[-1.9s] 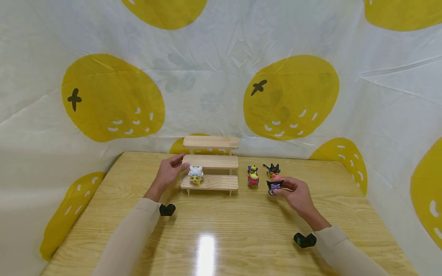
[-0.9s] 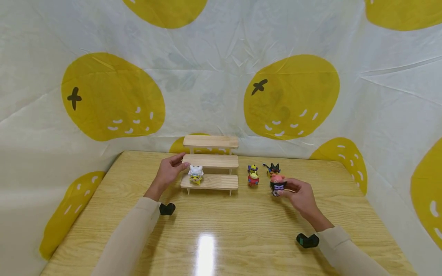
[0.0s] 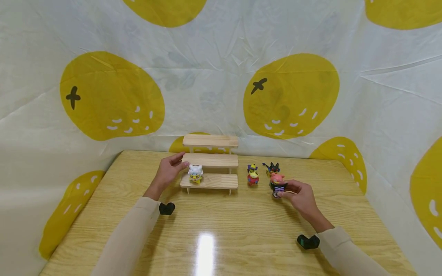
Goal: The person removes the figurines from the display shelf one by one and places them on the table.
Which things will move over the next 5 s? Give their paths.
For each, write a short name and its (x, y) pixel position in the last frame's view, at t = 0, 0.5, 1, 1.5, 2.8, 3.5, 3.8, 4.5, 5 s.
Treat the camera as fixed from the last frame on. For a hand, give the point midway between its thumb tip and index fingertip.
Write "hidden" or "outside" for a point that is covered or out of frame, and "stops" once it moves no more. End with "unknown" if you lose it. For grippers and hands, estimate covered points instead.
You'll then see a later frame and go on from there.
right hand: (286, 189) (286, 191) (286, 192) (286, 192) (288, 181) (270, 182) (263, 182) (250, 181) (242, 180)

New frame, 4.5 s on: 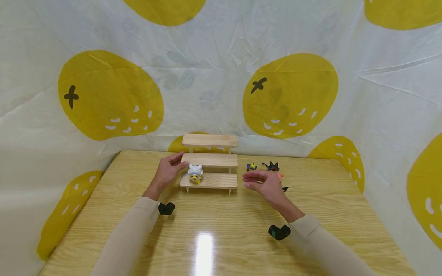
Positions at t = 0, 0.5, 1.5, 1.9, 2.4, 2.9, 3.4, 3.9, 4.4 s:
right hand: (250, 180) (242, 179) (217, 177) (211, 175) (203, 171) (199, 169) (199, 172) (201, 175) (207, 177)

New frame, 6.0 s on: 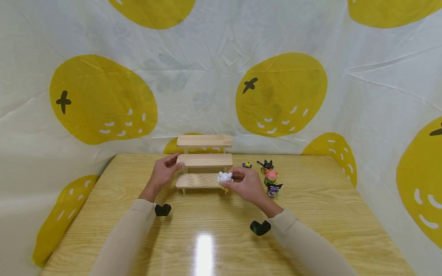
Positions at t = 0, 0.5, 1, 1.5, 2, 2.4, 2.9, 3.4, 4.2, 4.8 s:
white and yellow figurine: (225, 179) (232, 181) (237, 181) (241, 181) (246, 182) (246, 183) (247, 184) (247, 185) stops
right hand: (230, 181) (237, 181) (242, 181) (247, 181) (252, 182) (253, 182) (253, 185) (253, 187) stops

